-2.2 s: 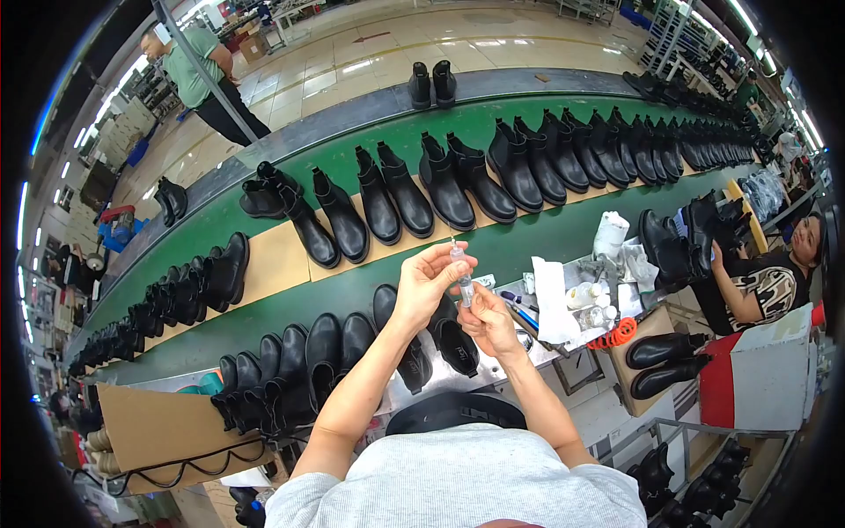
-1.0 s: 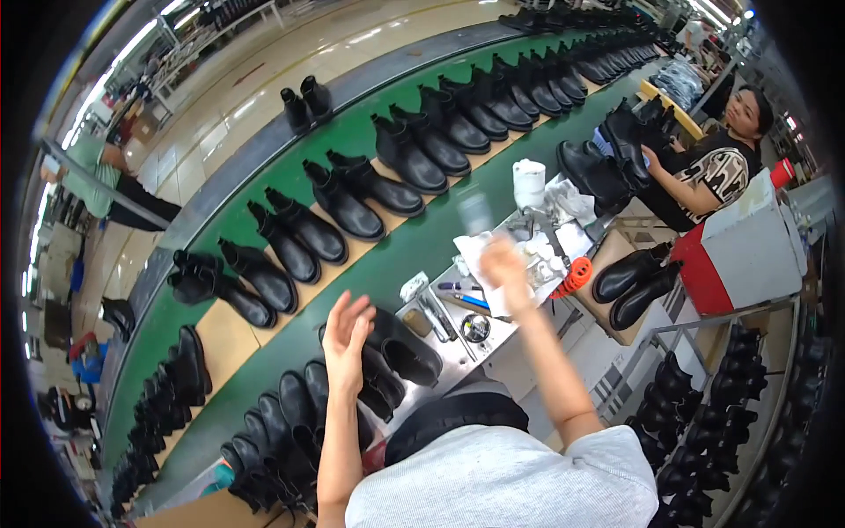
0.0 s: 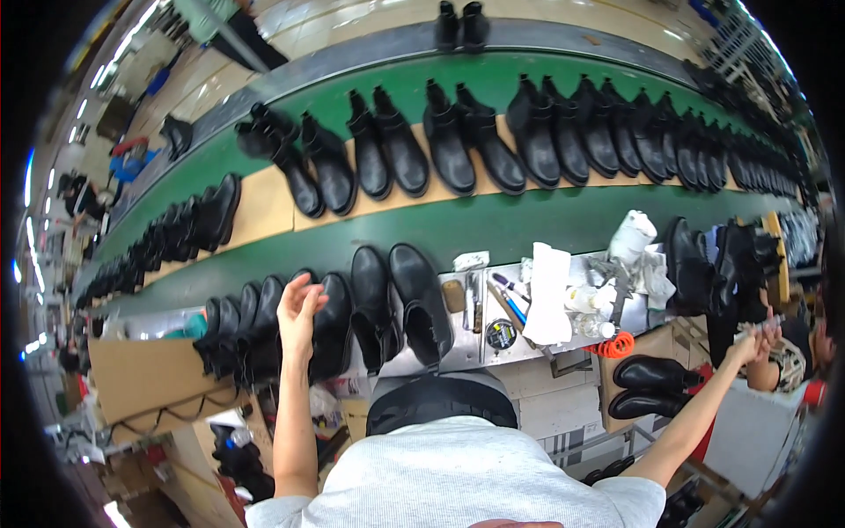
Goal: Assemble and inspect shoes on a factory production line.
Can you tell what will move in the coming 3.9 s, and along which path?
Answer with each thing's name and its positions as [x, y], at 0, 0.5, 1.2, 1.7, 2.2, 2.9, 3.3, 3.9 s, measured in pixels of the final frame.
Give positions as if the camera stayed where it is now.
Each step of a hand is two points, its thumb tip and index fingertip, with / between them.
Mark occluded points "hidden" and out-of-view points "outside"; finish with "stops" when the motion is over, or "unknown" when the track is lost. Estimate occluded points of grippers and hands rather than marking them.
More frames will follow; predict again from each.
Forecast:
left hand: [314, 291]/[309, 277] [332, 342]/[326, 332] [301, 468]/[299, 464] [291, 492]/[291, 487] [291, 492]/[290, 487] [321, 445]/[322, 438] [404, 433]/[404, 426] [448, 416]/[446, 409]
right hand: [754, 324]/[761, 322] [708, 248]/[725, 249] [244, 452]/[238, 451] [215, 397]/[214, 395] [202, 394]/[204, 389] [478, 412]/[483, 399] [746, 365]/[748, 363] [749, 328]/[750, 335]

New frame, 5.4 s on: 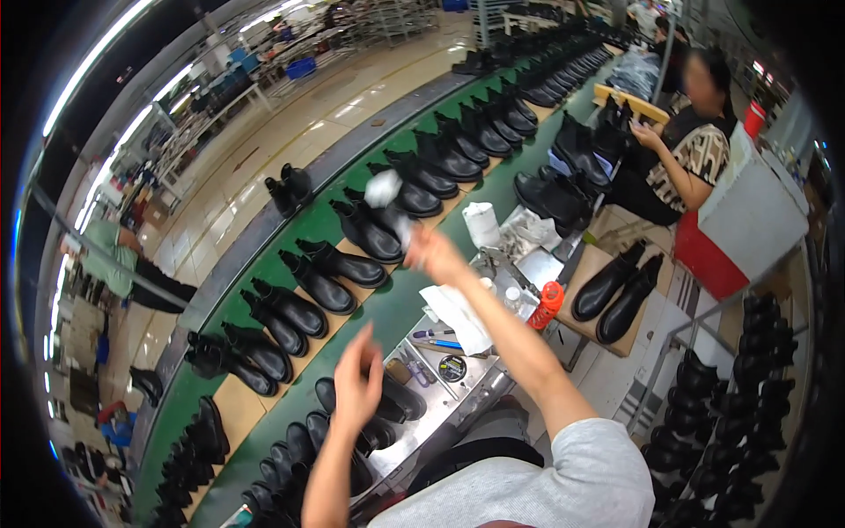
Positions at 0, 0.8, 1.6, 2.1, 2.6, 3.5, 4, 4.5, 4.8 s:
syringe with white pad on its tip: [393, 211] [464, 55] [495, 139] [786, 163] [455, 305] [403, 358] [403, 358] hidden hidden
black ankle boot: [362, 420] [362, 420] [362, 420] [362, 420] [362, 420] [361, 411] [368, 421] [353, 387] [284, 368]
black ankle boot: [393, 396] [393, 396] [393, 396] [393, 396] [393, 396] [384, 388] [373, 386] [335, 348] [311, 392]
left hand: [377, 359]/[370, 328] [468, 143]/[471, 91] [450, 302]/[435, 243] [448, 353]/[421, 313] [459, 400]/[436, 372] [350, 423]/[364, 422] [336, 440]/[363, 431] [294, 408]/[327, 397] [306, 380]/[320, 363]
right hand: [407, 243]/[404, 240] [488, 90]/[455, 78] [517, 174]/[509, 162] [773, 172]/[776, 170] [475, 327]/[476, 319] [390, 366]/[404, 371] [383, 374]/[394, 385] [368, 344]/[361, 372] [326, 331]/[331, 349]

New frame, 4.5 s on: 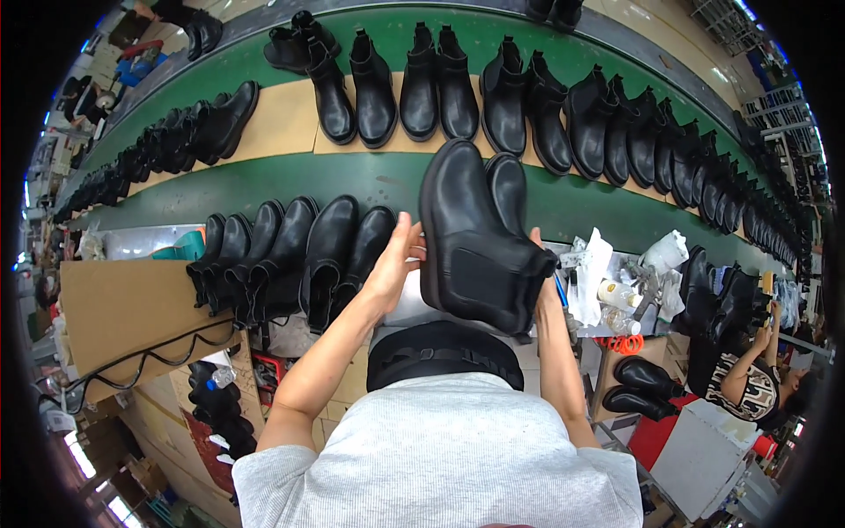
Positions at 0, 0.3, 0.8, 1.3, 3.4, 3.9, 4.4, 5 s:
black ankle boot: [475, 244] [452, 172] [426, 214] [409, 240] [409, 266] [408, 290] [406, 277] [434, 243]
black ankle boot: [508, 198] [462, 233] [492, 222] [516, 248] [521, 284] [515, 307] [520, 291] [476, 246]
left hand: [406, 214]/[440, 226] [463, 208]/[491, 204] [407, 223]/[409, 197] [400, 226]/[418, 235] [436, 244]/[440, 207] [442, 245]/[430, 216] [364, 240]/[424, 192] [451, 216]/[403, 197]
right hand: [533, 228]/[497, 240] [551, 199]/[507, 197] [521, 227]/[514, 204] [530, 244]/[497, 256] [538, 231]/[490, 223] [492, 256]/[486, 243] [568, 256]/[494, 226] [484, 224]/[505, 216]

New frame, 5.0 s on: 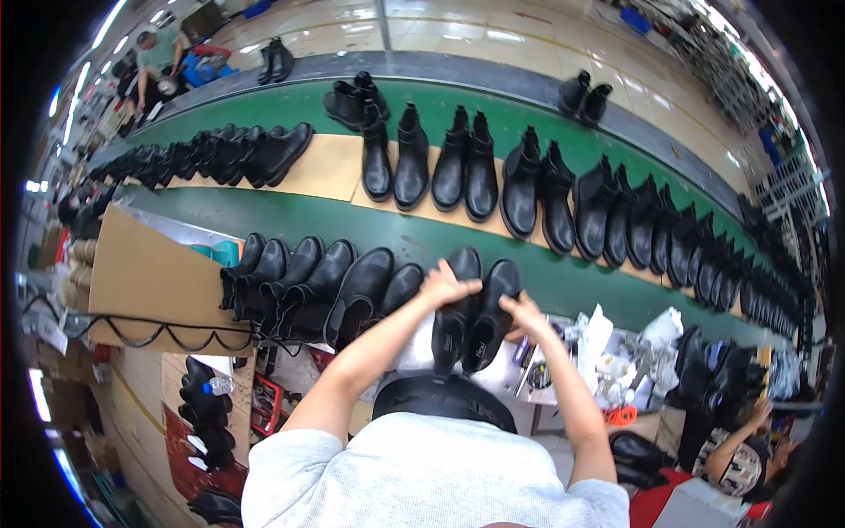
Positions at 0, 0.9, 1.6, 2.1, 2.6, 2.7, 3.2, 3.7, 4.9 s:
black ankle boot: [456, 306] [452, 267] [320, 154] [295, 139] [298, 150] stops
black ankle boot: [491, 314] [488, 301] [339, 174] [315, 153] [320, 148] stops
black ankle boot: [343, 106] [343, 106] [343, 106] [343, 106] [343, 106] [337, 108] [346, 74] [439, 150] [477, 314]
black ankle boot: [368, 96] [368, 96] [368, 96] [368, 96] [368, 96] [367, 96] [371, 54] [502, 140] [519, 320]
left hand: [475, 284]/[435, 262] [457, 302]/[451, 300] [314, 176]/[308, 172] [293, 154]/[291, 155] [375, 110]/[368, 99] [378, 110]/[370, 105] [354, 46]/[345, 46] [463, 125]/[450, 108] [439, 288]/[460, 304]
right hand: [502, 296]/[520, 293] [529, 312]/[521, 313] [495, 348]/[511, 324] [492, 318]/[506, 303] [490, 274]/[495, 270] [493, 273]/[498, 272] [506, 260]/[502, 265] [552, 271]/[527, 274] [543, 363]/[520, 355]

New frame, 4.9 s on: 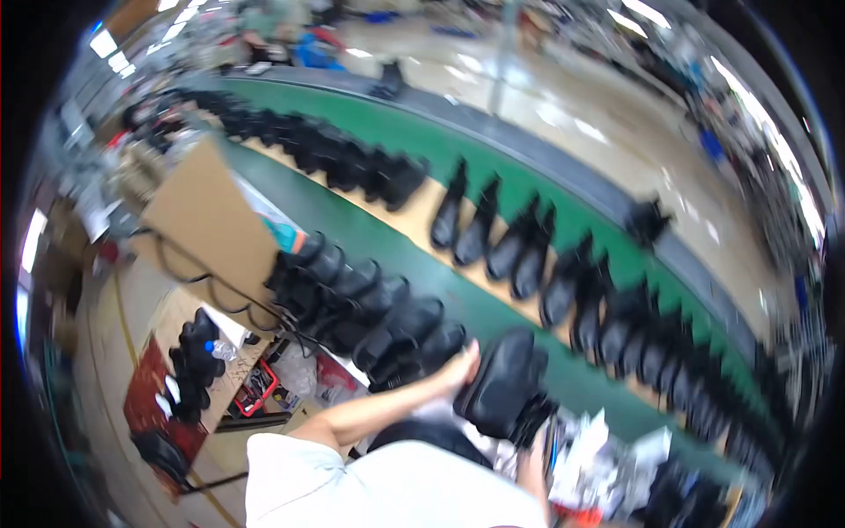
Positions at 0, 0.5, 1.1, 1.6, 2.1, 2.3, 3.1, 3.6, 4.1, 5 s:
black ankle boot: [499, 383] [525, 384] [512, 316] [511, 342] [479, 364] [480, 361] [544, 323] [526, 336] [470, 364] [479, 358]
black ankle boot: [531, 400] [524, 384] [513, 359] [542, 365] [545, 404] [551, 402] [574, 346] [547, 359] [503, 385] [502, 381]
left hand: [475, 348]/[485, 368] [483, 326]/[503, 350] [508, 352]/[523, 359] [494, 338]/[492, 319] [474, 322]/[502, 343] [470, 323]/[502, 342] [504, 321]/[510, 331] [486, 335]/[498, 343] [457, 348]/[460, 363] [551, 423]/[557, 393]
right hand: [539, 444]/[522, 431] [555, 399]/[531, 384] [565, 371]/[553, 356] [557, 376]/[553, 365] [557, 397]/[542, 385] [560, 397]/[559, 382] [585, 368]/[565, 360] [559, 374]/[547, 371] [499, 404]/[493, 402] outside

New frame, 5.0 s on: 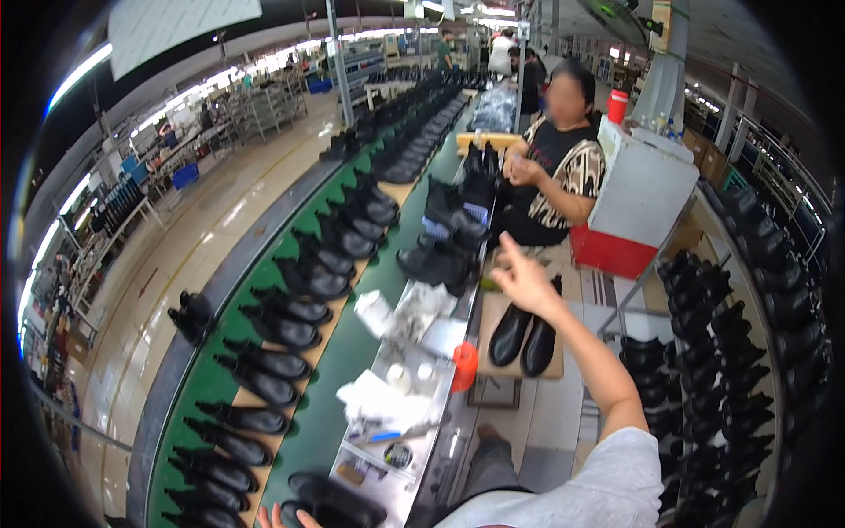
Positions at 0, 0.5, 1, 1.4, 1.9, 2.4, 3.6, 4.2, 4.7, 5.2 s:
black ankle boot: [310, 517] [310, 517] [310, 517] [310, 517] [310, 517] [310, 517] [276, 492] [353, 524] [342, 525] outside
black ankle boot: [338, 500] [338, 500] [338, 500] [338, 500] [338, 500] [338, 500] [273, 472] [346, 502] [345, 488] [303, 466]
left hand: [302, 509]/[273, 507] [408, 388]/[394, 376] [410, 385]/[398, 370] [425, 378]/[415, 363] [442, 378]/[433, 369] [375, 459]/[362, 451] [277, 519]/[289, 514] [328, 518]/outside [317, 518]/[305, 525] [255, 527]/[248, 508]
right hand: [496, 280]/[504, 245] [536, 201]/[536, 192] [518, 181]/[511, 164] [517, 177]/[520, 169] [525, 251]/[518, 228] [477, 395]/[448, 385] [289, 458]/[302, 468] [336, 497]/[341, 475] [326, 486]/[313, 460] [268, 452]/[266, 455]

